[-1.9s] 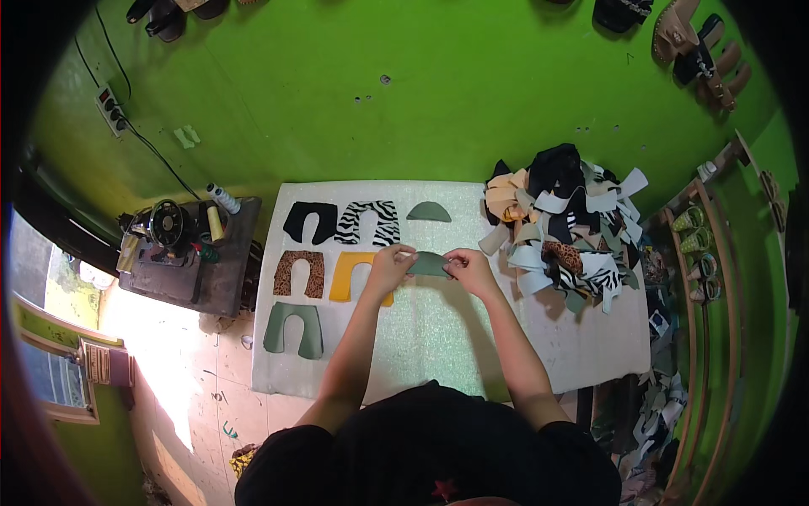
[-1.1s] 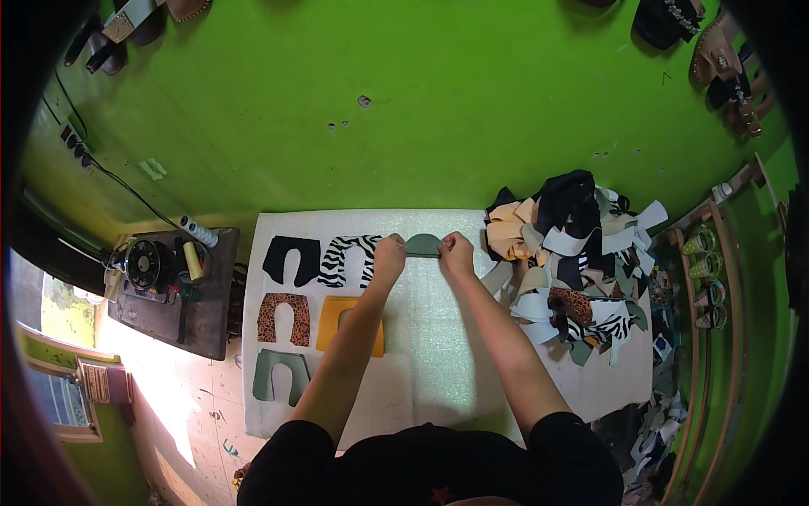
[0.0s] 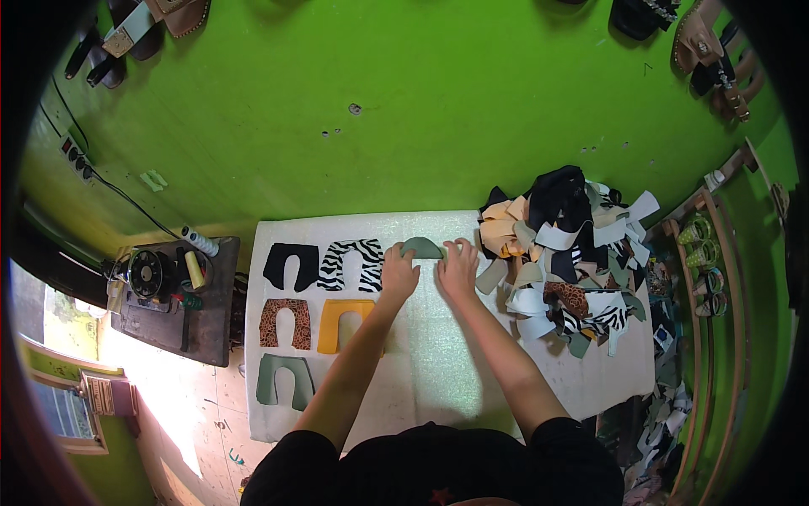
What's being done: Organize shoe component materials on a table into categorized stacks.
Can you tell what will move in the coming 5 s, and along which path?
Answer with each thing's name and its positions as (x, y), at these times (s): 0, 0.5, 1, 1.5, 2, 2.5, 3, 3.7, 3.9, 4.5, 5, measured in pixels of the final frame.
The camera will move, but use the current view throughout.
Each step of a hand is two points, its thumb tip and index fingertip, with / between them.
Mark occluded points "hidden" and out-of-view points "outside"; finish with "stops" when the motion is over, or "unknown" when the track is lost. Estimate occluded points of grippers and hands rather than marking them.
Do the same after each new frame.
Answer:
yellow U-shaped piece: hidden hidden hidden (540, 363) (508, 383) (508, 383) (496, 344) (587, 261) (581, 284) (577, 291) (577, 291)
yellow U-shaped piece: hidden hidden (554, 206) (570, 262) (573, 272) (490, 291) (455, 304) (482, 322) (474, 332) (441, 366) (414, 352)
left hand: (417, 267)/(414, 252) (453, 302)/(452, 289) (481, 300)/(479, 287) (538, 309)/(521, 264) (508, 298)/(462, 270) (486, 322)/(476, 311) (449, 313)/(455, 311) (474, 325)/(467, 321) (475, 331)/(465, 326) (437, 339)/(444, 343) (403, 339)/(412, 331)
right hand: (442, 263)/(446, 244) (501, 237)/(502, 226) (555, 233)/(565, 226) (598, 244)/(586, 240) (580, 265)/(571, 259) (515, 305)/(511, 295) (476, 357)/(480, 353) (594, 274)/(614, 265) (572, 295)/(588, 280) (472, 378)/(486, 345) (504, 354)/(510, 346)

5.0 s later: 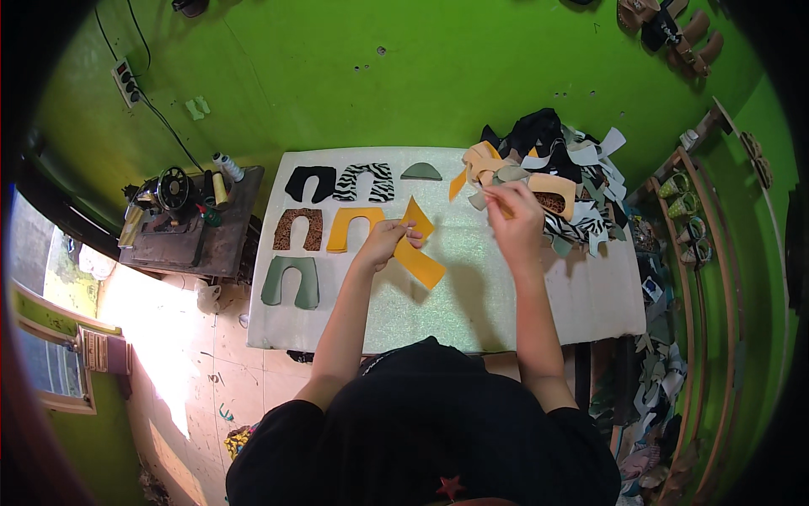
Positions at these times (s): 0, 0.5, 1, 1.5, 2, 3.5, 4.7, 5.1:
yellow U-shaped piece: (415, 240) (407, 225) (408, 226) (407, 225) (401, 243) (390, 240) (363, 217) (364, 210)
yellow U-shaped piece: hidden hidden (415, 245) (420, 246) (455, 239) (405, 242) (377, 228) (377, 224)
left hand: (406, 224)/(414, 224) (412, 225)/(423, 226) (417, 225)/(421, 228) (414, 217)/(415, 227) (399, 229)/(400, 231) (380, 255)/(393, 255) (359, 232)/(358, 214) (356, 223)/(361, 212)
right hand: (488, 197)/(492, 190) (404, 260)/(404, 249) (408, 265)/(420, 226) (410, 270)/(418, 228) (476, 226)/(477, 223) (418, 234)/(419, 236) (386, 234)/(395, 226) (416, 209)/(423, 200)

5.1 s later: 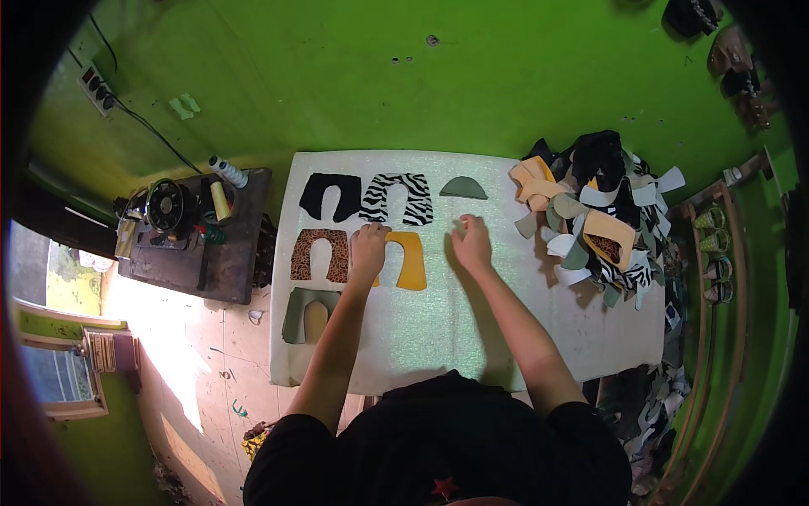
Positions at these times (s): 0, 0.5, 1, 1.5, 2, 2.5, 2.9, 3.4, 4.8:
yellow U-shaped piece: (535, 181) (527, 173) (518, 177) (513, 181) (522, 174) (558, 165) (649, 223) (678, 266) (525, 291)
yellow U-shaped piece: hidden hidden hidden hidden hidden (549, 168) (614, 213) (608, 242) (607, 243)
left hand: (384, 243)/(389, 231) (461, 235)/(464, 216) (515, 202)/(513, 183) (502, 184)/(488, 172) (510, 175)/(510, 176) (549, 176)/(546, 177) (602, 242)/(600, 235) (601, 258)/(601, 238) (506, 284)/(511, 287)
right hand: (455, 232)/(463, 220) (523, 192)/(535, 173) (532, 174)/(532, 174) (514, 183)/(520, 179) (520, 176)/(524, 173) (561, 174)/(563, 172) (656, 228)/(655, 224) (690, 269)/(690, 262) (530, 305)/(557, 262)

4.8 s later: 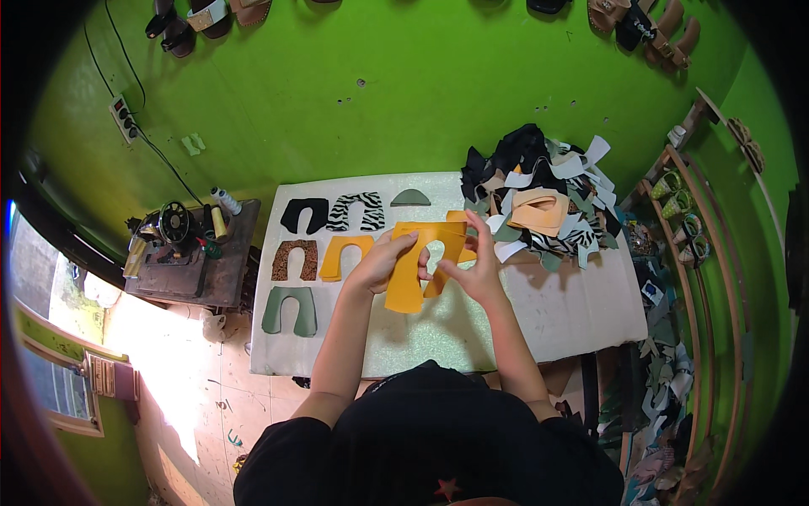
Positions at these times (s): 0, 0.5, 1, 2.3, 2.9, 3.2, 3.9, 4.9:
yellow U-shaped piece: (430, 235) (405, 244) (399, 251) (384, 260) (354, 248) (356, 245) (355, 245) (349, 243)
left hand: (415, 234)/(423, 240) (400, 248)/(409, 244) (394, 261)/(387, 239) (363, 257)/(373, 264) (337, 268)/(337, 261) (333, 260)/(331, 252) (345, 271)/(334, 254) (404, 266)/(393, 246)
right hand: (445, 254)/(464, 217) (424, 249)/(424, 237) (414, 258)/(414, 248) (406, 270)/(404, 270) (378, 259)/(382, 256) (376, 258)/(384, 254) (367, 263)/(379, 240) (454, 244)/(463, 231)

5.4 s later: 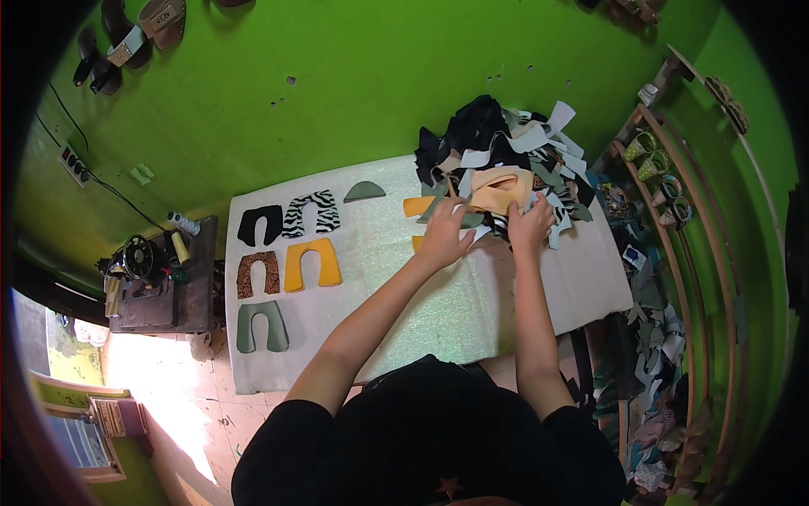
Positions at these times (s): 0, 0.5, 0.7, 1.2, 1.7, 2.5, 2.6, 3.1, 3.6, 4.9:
yellow U-shaped piece: (498, 194) (499, 187) (495, 179) (450, 193) (375, 241) (329, 255) (321, 258) (308, 263) (311, 252) (307, 252)
left hand: (471, 232)/(470, 210) (507, 208)/(503, 178) (487, 184)/(495, 167) (441, 178)/(444, 173) (360, 238)/(365, 245) (315, 270)/(323, 265) (308, 272)/(313, 266) (298, 286)/(299, 277) (301, 277)/(299, 270) (295, 277)/(293, 271)
right hand: (516, 203)/(537, 193) (515, 192)/(517, 187) (511, 189)/(511, 177) (450, 207)/(461, 186) (399, 243)/(393, 239) (360, 266)/(356, 263) (353, 272)/(350, 270) (342, 270)/(341, 272) (332, 269)/(337, 264) (343, 261)/(345, 254)

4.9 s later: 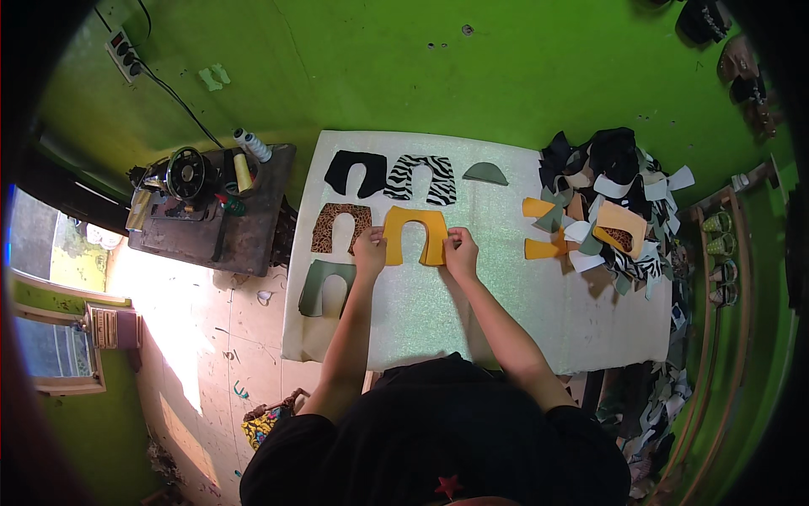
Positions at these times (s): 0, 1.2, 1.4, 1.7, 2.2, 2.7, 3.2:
yellow U-shaped piece: (622, 220) (622, 220) (622, 220) (622, 222) (611, 244) (577, 242) (534, 242)
left hand: (384, 239)/(382, 231) (519, 270)/(520, 260) (541, 278)/(542, 268) (567, 286)/(570, 274) (595, 272)/(607, 240) (570, 251)/(569, 253) (518, 244)/(518, 248)
right hand: (447, 238)/(450, 232) (618, 245)/(632, 239) (622, 248)/(637, 246) (619, 243)/(626, 243) (603, 241)/(603, 241) (576, 251)/(579, 241) (547, 253)/(550, 245)

